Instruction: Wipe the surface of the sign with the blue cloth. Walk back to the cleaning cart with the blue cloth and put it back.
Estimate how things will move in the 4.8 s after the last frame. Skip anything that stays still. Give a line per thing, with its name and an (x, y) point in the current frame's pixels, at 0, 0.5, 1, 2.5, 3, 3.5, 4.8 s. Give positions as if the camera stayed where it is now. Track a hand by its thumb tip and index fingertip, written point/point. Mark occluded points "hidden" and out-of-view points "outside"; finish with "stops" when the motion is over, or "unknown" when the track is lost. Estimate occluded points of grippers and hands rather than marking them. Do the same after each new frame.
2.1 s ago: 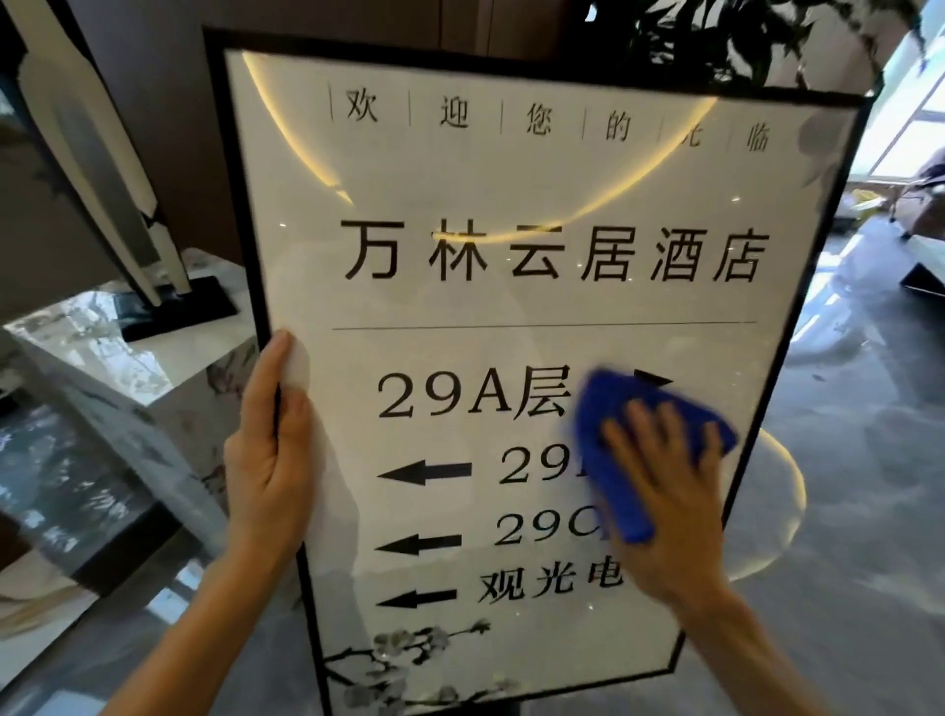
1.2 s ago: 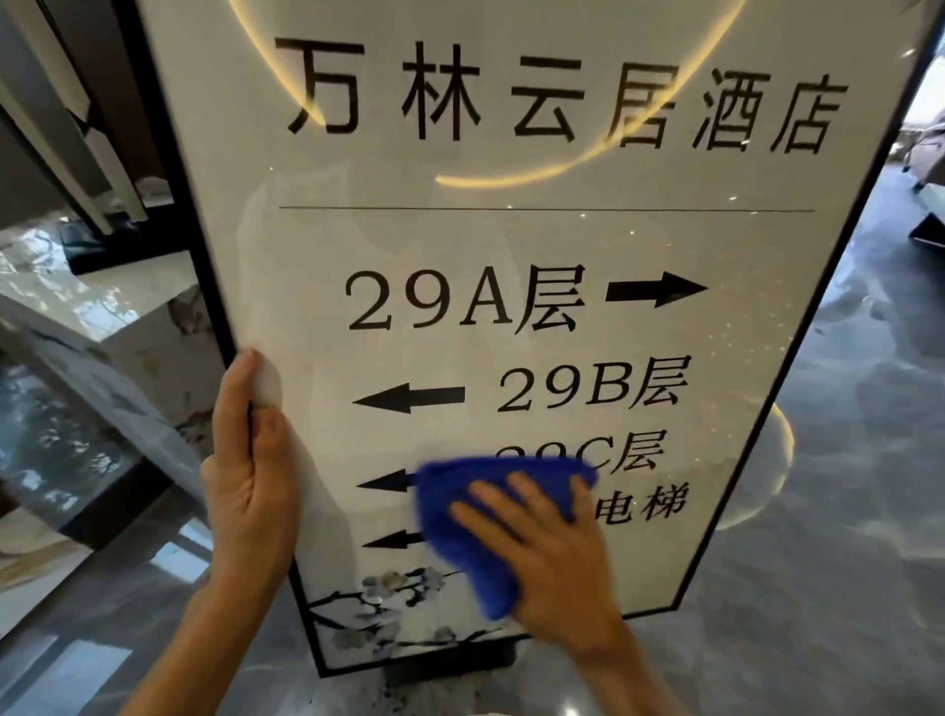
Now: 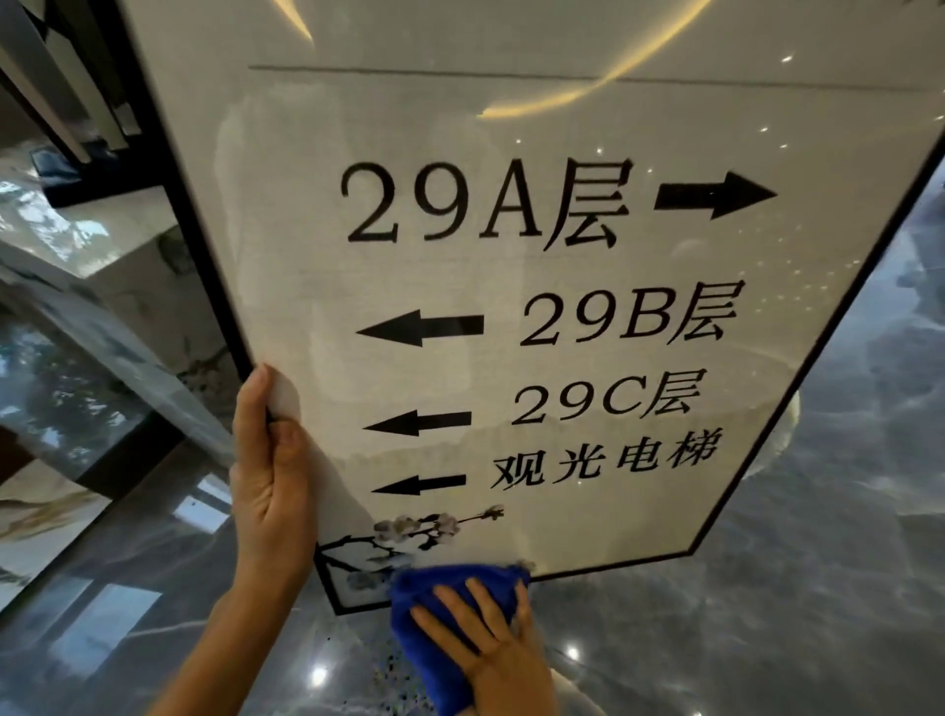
blue cleaning cloth: (455, 627) (517, 684) outside hidden hidden hidden hidden
right hand: (449, 662)/(424, 592) outside/(769, 715) outside unknown

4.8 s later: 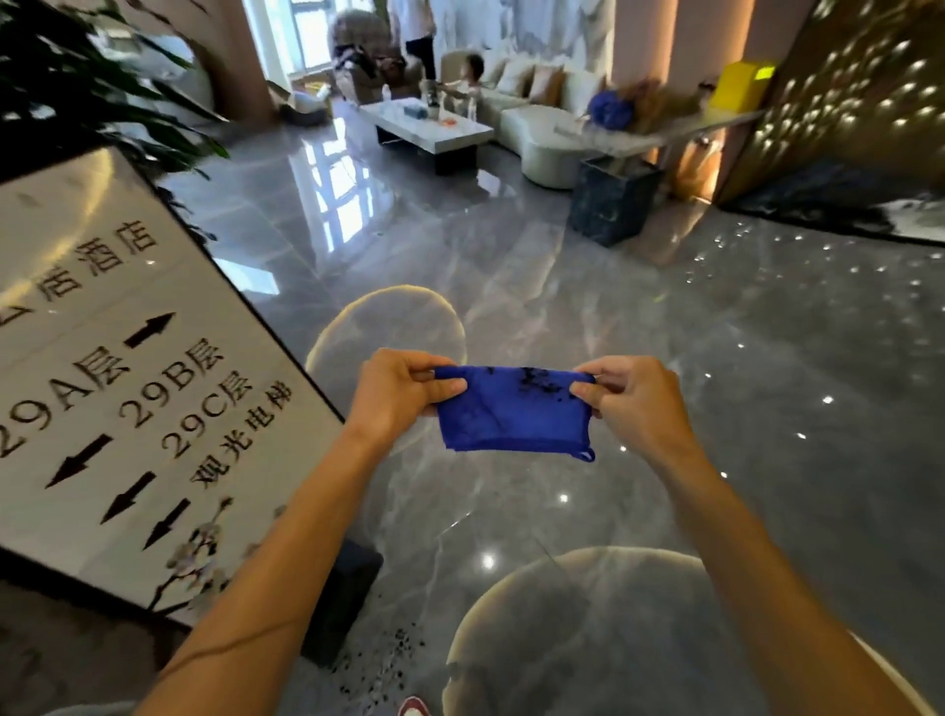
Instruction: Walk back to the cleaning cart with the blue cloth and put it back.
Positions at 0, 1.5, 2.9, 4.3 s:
blue cleaning cloth: (515, 410) outside hidden hidden
left hand: (458, 390)/(458, 372) outside unknown

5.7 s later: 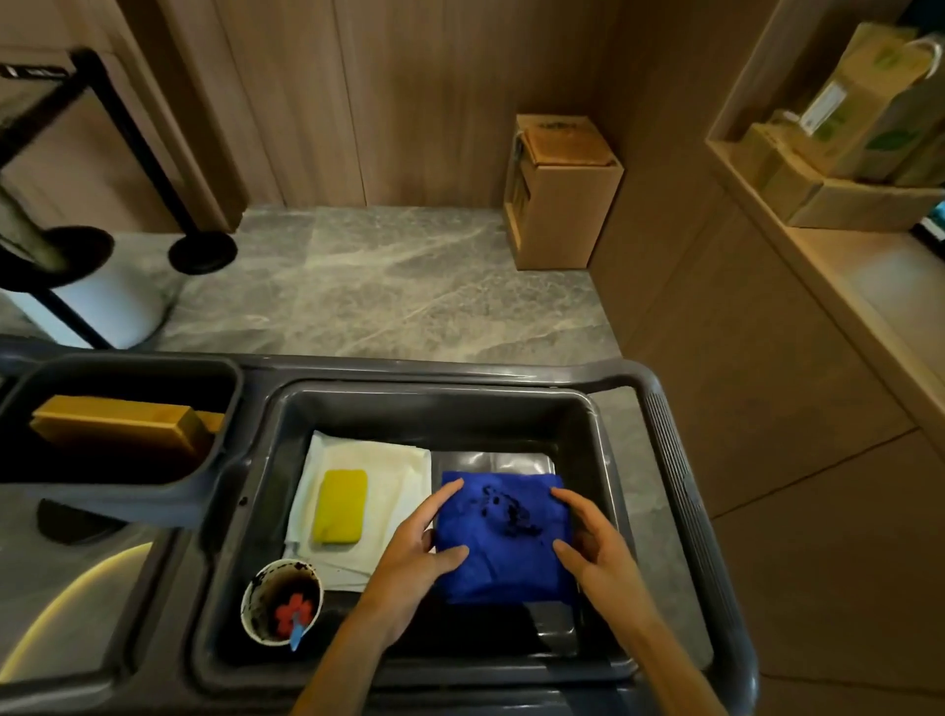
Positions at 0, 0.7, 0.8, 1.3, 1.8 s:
left hand: (471, 553)/(465, 485) (467, 543)/(463, 485) (469, 537)/(461, 486) (464, 540)/(455, 486) (474, 525)/(472, 494)
right hand: (554, 547)/(550, 496) (533, 536)/(532, 490) (535, 541)/(531, 497) (533, 541)/(536, 507) (516, 540)/(517, 495)

